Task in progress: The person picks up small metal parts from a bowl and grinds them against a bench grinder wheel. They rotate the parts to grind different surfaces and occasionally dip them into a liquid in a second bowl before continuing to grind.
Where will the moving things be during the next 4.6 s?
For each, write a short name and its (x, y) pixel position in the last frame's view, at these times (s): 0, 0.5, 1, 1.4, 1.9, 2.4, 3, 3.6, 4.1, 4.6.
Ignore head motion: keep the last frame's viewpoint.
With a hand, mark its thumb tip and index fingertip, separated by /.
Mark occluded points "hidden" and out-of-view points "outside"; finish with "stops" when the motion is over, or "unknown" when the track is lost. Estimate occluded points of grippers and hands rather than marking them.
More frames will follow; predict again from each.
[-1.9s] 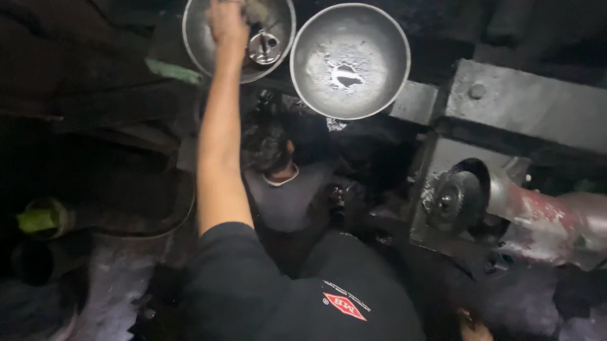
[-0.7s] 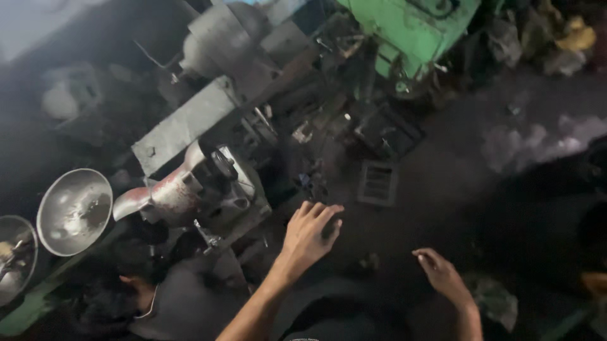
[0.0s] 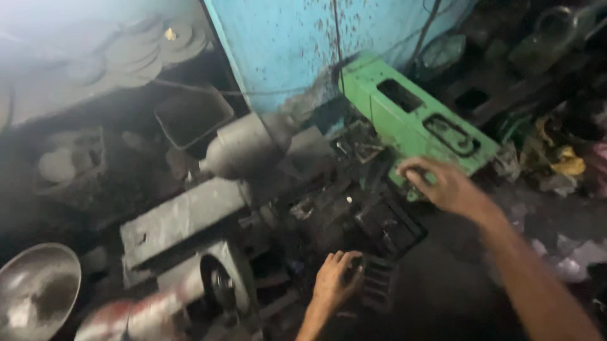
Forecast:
left hand: (360, 270)/(359, 255) (370, 207)/(369, 196) (371, 193)/(368, 185) (368, 183)/(350, 171) (379, 195)/(362, 182) (329, 241)/(313, 231) outside outside outside outside

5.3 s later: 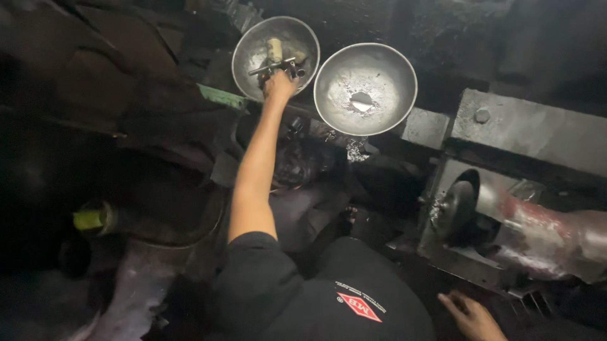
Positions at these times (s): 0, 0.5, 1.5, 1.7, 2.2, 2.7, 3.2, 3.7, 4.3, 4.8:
round steel crankshaft half with shaft: (293, 71) (298, 74) (290, 71) (292, 57) (363, 77) (372, 4) (366, 88) (383, 50) (376, 16) (367, 85)
left hand: (300, 75)/(286, 73) (303, 63)/(278, 62) (299, 70)/(288, 52) (301, 53)/(292, 18) (364, 76)/(372, 35) (373, 24)/outside (376, 88)/(386, 58) (383, 54)/(396, 12) (374, 27)/outside (371, 86)/(379, 61)
right hand: (441, 297)/(443, 294) (422, 303)/(424, 305) (412, 303)/(415, 299) (414, 300)/(417, 297) (413, 291)/(414, 287) (410, 283)/(408, 281) (418, 288)/(417, 284) (412, 279)/(411, 277) (416, 281)/(416, 276) (409, 273)/(409, 271)

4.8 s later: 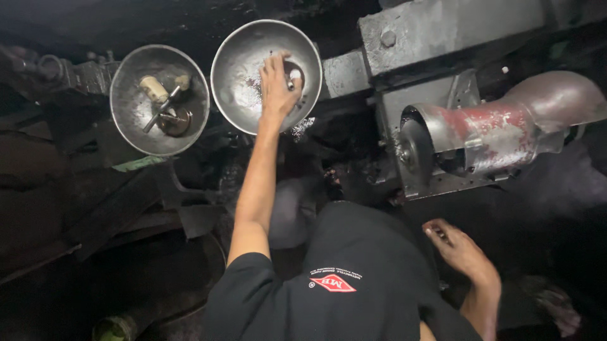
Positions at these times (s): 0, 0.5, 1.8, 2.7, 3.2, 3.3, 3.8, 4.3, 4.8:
round steel crankshaft half with shaft: (290, 77) (281, 41) (487, 278) (476, 257) (433, 208) (437, 206) (441, 201) (441, 191) (432, 182)
left hand: (295, 81)/(288, 53) (283, 54)/(276, 21) (513, 312)/(529, 274) (461, 254)/(461, 247) (413, 207)/(422, 206) (414, 203)/(421, 204) (420, 195)/(426, 196) (426, 193)/(431, 190) (422, 193)/(421, 180)
right hand: (428, 233)/(427, 228) (419, 231)/(418, 227) (482, 264)/(467, 245) (477, 252)/(485, 230) (420, 222)/(425, 212) (423, 217)/(431, 205) (433, 207)/(433, 199) (439, 198)/(445, 176) (433, 190)/(429, 181)

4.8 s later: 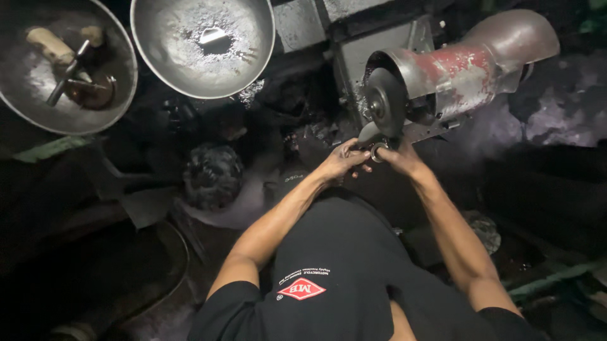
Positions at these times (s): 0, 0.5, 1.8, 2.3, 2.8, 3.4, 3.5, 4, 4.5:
round steel crankshaft half with shaft: (377, 142) (376, 163) (371, 143) (382, 149) (374, 143) (369, 140) (368, 140) (367, 137) (376, 151)
left hand: (368, 153)/(367, 141) (358, 173)/(361, 158) (362, 154)/(366, 136) (375, 148)/(374, 147) (371, 149)/(374, 144) (361, 150)/(365, 140) (359, 154)/(361, 136) (357, 145)/(358, 142) (367, 149)/(368, 150)
right hand: (379, 150)/(375, 141) (378, 173)/(368, 160) (374, 158)/(355, 152) (391, 151)/(372, 146) (383, 149)/(368, 149) (373, 150)/(355, 149) (370, 159)/(353, 151) (373, 150)/(355, 145) (381, 153)/(361, 147)

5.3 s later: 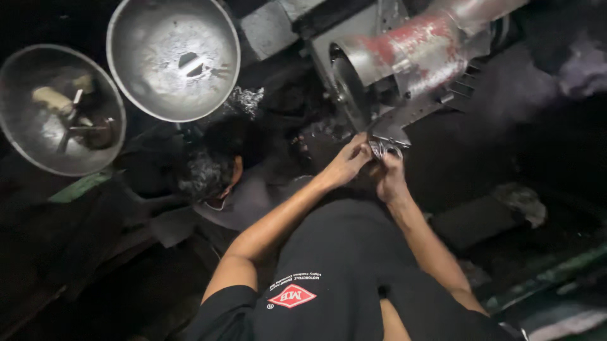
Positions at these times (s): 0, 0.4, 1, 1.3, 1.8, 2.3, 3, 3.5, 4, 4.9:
round steel crankshaft half with shaft: (385, 143) (394, 165) (353, 137) (355, 139) (396, 154) (405, 147) (380, 132) (368, 135) (373, 135) (396, 148)
left hand: (371, 146)/(377, 140) (371, 167)/(389, 159) (344, 141)/(349, 141) (345, 143)/(353, 141) (377, 165)/(384, 152) (376, 147)/(389, 149) (366, 145)/(370, 145) (359, 140)/(364, 140) (362, 135)/(366, 140) (377, 157)/(388, 147)
right hand: (384, 153)/(372, 142) (391, 190)/(384, 160) (361, 141)/(342, 142) (362, 148)/(345, 141) (382, 170)/(376, 153) (402, 163)/(406, 146) (378, 144)/(381, 133) (374, 138)/(364, 130) (377, 140)/(368, 133) (380, 173)/(386, 149)

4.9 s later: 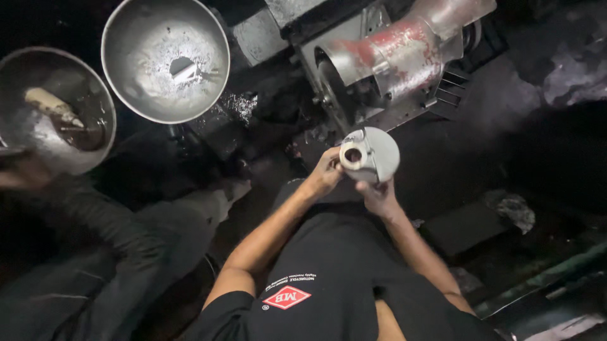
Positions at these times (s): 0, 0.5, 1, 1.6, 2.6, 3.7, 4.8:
round steel crankshaft half with shaft: (370, 155) (405, 189) (371, 156) (338, 147) (342, 141) (369, 156) (374, 174)
left hand: (351, 164)/(363, 154) (389, 217)/(392, 174) (354, 170)/(360, 166) (335, 142)/(339, 147) (328, 147)/(332, 143) (355, 165)/(360, 157) (357, 167)/(370, 156)
right hand: (356, 180)/(362, 157) (414, 218)/(387, 186) (369, 173)/(362, 156) (346, 142)/(334, 139) (367, 143)/(335, 149) (382, 169)/(359, 169) (365, 195)/(368, 169)

